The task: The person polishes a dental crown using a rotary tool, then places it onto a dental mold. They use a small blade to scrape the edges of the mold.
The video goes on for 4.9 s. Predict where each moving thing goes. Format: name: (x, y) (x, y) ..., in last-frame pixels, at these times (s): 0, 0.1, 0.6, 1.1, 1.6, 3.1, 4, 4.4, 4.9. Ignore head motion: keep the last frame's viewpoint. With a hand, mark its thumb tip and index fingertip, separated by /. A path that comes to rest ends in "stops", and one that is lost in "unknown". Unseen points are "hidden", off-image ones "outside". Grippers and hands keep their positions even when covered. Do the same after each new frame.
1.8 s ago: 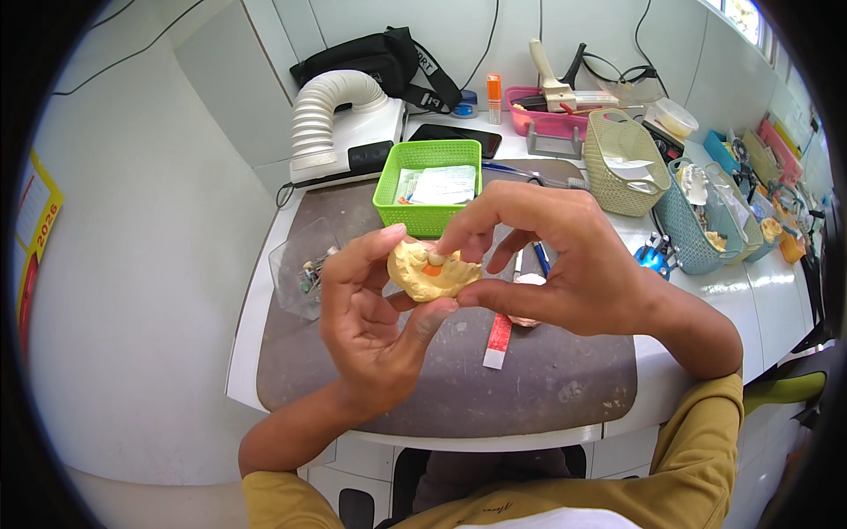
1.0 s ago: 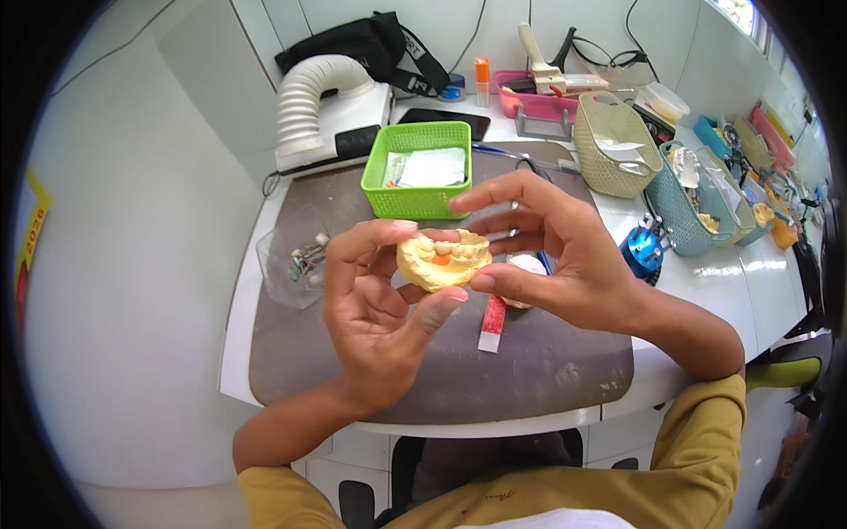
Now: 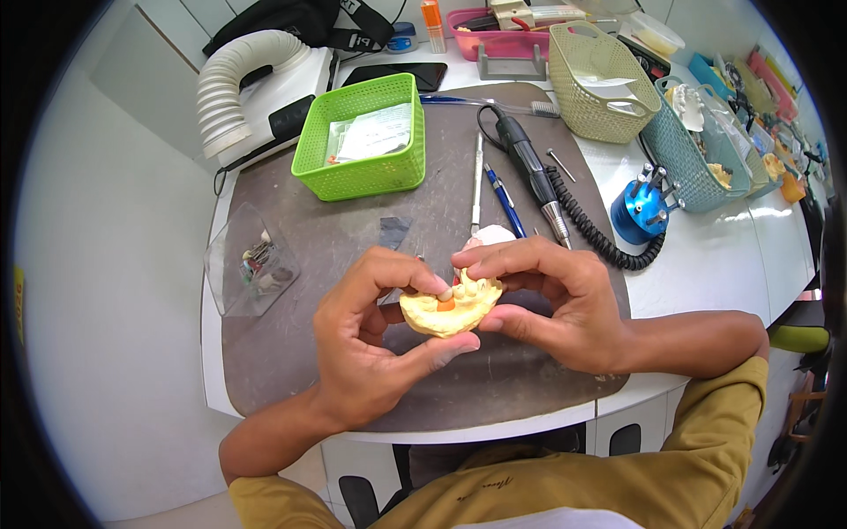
yellow dental mold: (450, 307) (452, 307) (451, 303) (449, 309) (455, 297) (401, 223) (408, 231) (422, 245) (423, 249)
pink dental mold: (492, 239) (492, 239) (492, 239) (492, 239) (492, 239) (492, 239) (490, 211) (486, 225) (477, 243)
small ivory dental crown: (446, 295) (446, 297) (449, 290) (445, 294) (451, 291) hidden (420, 217) (428, 226) (435, 237)
left hand: (466, 342)/(437, 285) (469, 342)/(440, 286) (472, 347)/(445, 277) (473, 358)/(445, 285) (469, 337)/(449, 275) (385, 240)/(381, 193) (412, 263)/(388, 182) (435, 280)/(407, 198) (442, 291)/(407, 200)
right hand: (487, 319)/(471, 268) (487, 320)/(471, 268) (489, 315)/(473, 263) (488, 320)/(468, 267) (488, 314)/(478, 260) (506, 234)/(499, 179) (505, 235)/(474, 161) (498, 266)/(474, 172) (491, 291)/(477, 191)

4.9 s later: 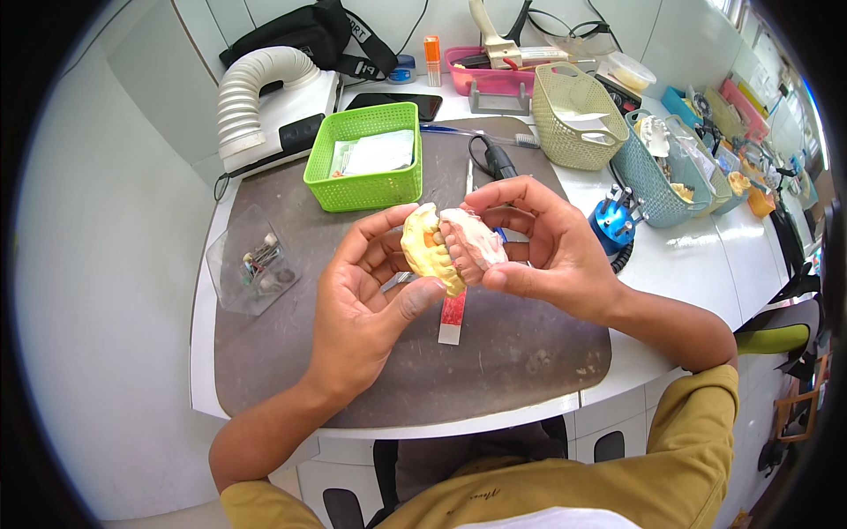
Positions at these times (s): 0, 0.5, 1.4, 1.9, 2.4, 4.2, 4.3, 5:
yellow dental mold: (427, 249) (427, 250) (440, 249) (439, 251) (437, 254) (393, 371) (395, 372) (414, 367)
pink dental mold: (472, 245) (471, 254) (478, 253) (476, 254) (474, 257) (374, 343) (376, 344) (392, 360)
red and blue articulating paper strip: (451, 315) (451, 315) (451, 315) (451, 315) (451, 315) hidden hidden (454, 297)
left hand: (445, 282)/(413, 209) (448, 287)/(413, 208) (445, 288)/(423, 212) (449, 292)/(421, 216) (451, 288)/(420, 217) (362, 348)/(378, 281) (364, 350)/(379, 281) (397, 358)/(412, 311)
right hand: (487, 280)/(472, 203) (485, 299)/(471, 216) (486, 292)/(479, 226) (487, 291)/(477, 227) (487, 300)/(475, 229) (424, 341)/(377, 349) (424, 339)/(379, 346) (443, 307)/(470, 273)

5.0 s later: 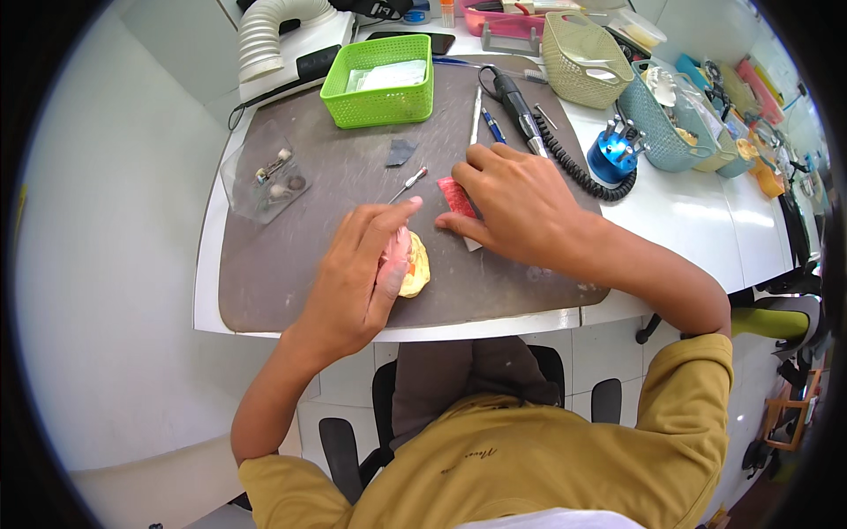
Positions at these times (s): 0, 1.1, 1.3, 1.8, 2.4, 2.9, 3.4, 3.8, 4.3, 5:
yellow dental mold: (416, 266) (415, 268) (415, 269) (412, 272) (422, 270) (420, 264) (426, 263) (422, 236) (445, 236) (440, 232)
pink dental mold: (394, 257) (397, 252) (396, 252) (396, 252) (396, 247) (407, 242) (406, 241) (329, 219) (314, 212) (314, 212)
red and blue articulating paper strip: (458, 206) (462, 267) (462, 266) (455, 270) (463, 247) (458, 260) (494, 191) stops
left hand: (399, 255)/(416, 210) (388, 277)/(419, 213) (386, 275)/(420, 212) (389, 270)/(417, 212) (392, 281)/(422, 223) (394, 272)/(430, 214) (400, 270)/(420, 207) (341, 235)/(325, 188) (437, 260)/(421, 242) (414, 257)/(409, 237)
right hand: (447, 215)/(475, 187) (450, 254)/(453, 264) (440, 249)/(449, 263) (435, 249)/(443, 266) (447, 231)/(448, 252) (448, 243)/(448, 261) (454, 228)/(458, 165) (421, 278)/(405, 200) (454, 257)/(443, 211) (439, 163)/(438, 152)

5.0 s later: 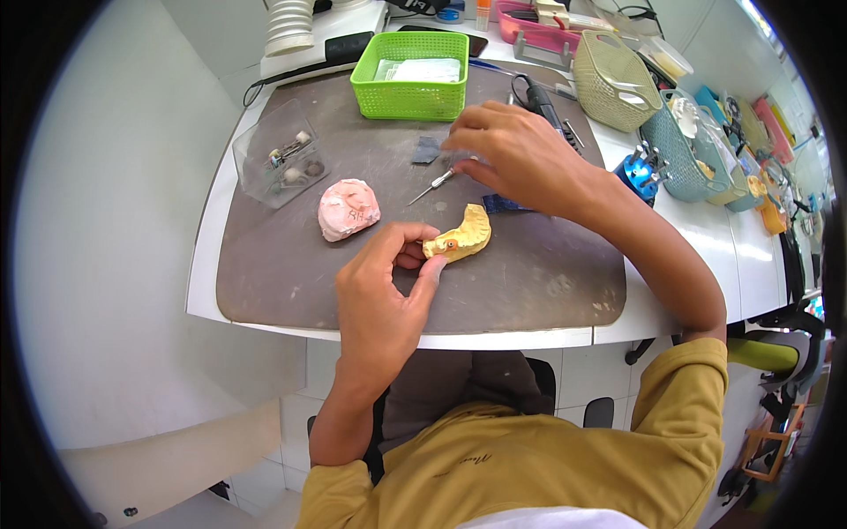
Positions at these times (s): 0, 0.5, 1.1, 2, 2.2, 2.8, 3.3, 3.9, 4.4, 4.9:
yellow dental mold: (462, 237) (424, 229) (453, 163) (454, 164) (455, 169) (452, 163) (449, 160) (449, 166) stops
small metal screwdriver: (433, 185) (484, 127) (493, 115) (483, 134) (478, 145) (489, 133) (475, 144) (478, 143) (479, 142) (493, 128)
tiny metal implant abutment: (450, 243) (412, 219) (446, 152) stops
left hand: (433, 260)/(430, 239) (402, 209)/(408, 181) (450, 155)/(446, 119) (446, 165)/(445, 115) (448, 171)/(447, 118) (447, 165)/(443, 116) (446, 169)/(443, 124) (441, 160)/(442, 125) (444, 160)/(445, 127) unknown
right hand: (465, 166)/(465, 154) (503, 125)/(496, 114) (497, 117)/(499, 114) (493, 125)/(506, 123) (496, 136)/(510, 132) (492, 144)/(511, 129) (491, 141)/(506, 148) (486, 146)/(496, 128) (484, 144)/(504, 144) (490, 137)/(507, 137)

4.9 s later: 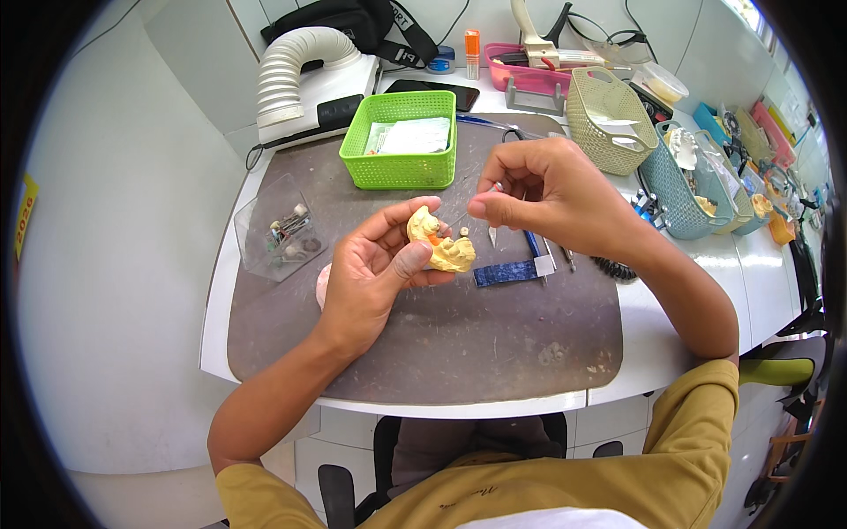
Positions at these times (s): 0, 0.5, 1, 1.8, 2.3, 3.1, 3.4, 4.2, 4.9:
yellow dental mold: (439, 244) (440, 244) (438, 244) (437, 244) (436, 244) (438, 245) (436, 245) (433, 243) (422, 295)
small metal screwdriver: (479, 202) (471, 210) (483, 201) (477, 206) (480, 203) (479, 206) (479, 208) (476, 208) (466, 251)
tiny metal implant abutment: (439, 234) (440, 233) (438, 233) (438, 233) (437, 233) (438, 235) (438, 235) (436, 232) (416, 300)
right hand: (475, 213)/(494, 208) (476, 208)/(499, 210) (482, 209)/(497, 204) (472, 211)/(481, 202) (480, 212)/(492, 206) (471, 212)/(484, 211) (470, 222)/(484, 209) (486, 218)/(485, 203) (487, 253)/(487, 237)

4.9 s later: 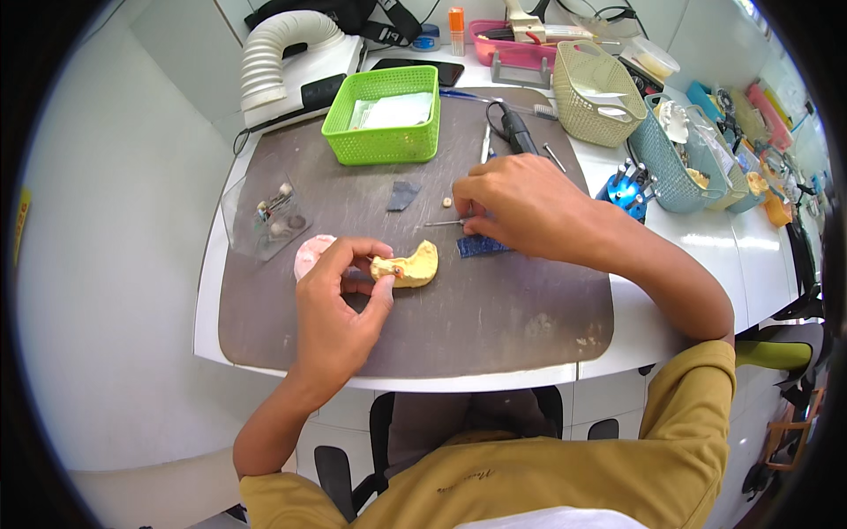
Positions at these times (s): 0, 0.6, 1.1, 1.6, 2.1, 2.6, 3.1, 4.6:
yellow dental mold: (406, 267) (422, 311) (421, 313) (423, 313) (422, 307) (441, 295) (452, 291) (448, 311)
silver craft knife: (486, 145) (486, 145) (486, 145) (486, 145) (486, 145) (486, 145) (478, 128) (513, 392)
left hand: (387, 277)/(386, 252) (406, 331)/(406, 317) (408, 328)/(406, 316) (409, 323)/(408, 311) (392, 265)/(394, 253) (440, 326)/(431, 300) (454, 327)/(444, 295) (443, 341)/(440, 310)
right hand: (472, 224)/(471, 208) (445, 332)/(449, 310) (437, 332)/(442, 317) (438, 331)/(440, 315) (444, 321)/(450, 300) (501, 165)/(508, 153) (494, 155)/(496, 129) (475, 358)/(485, 351)

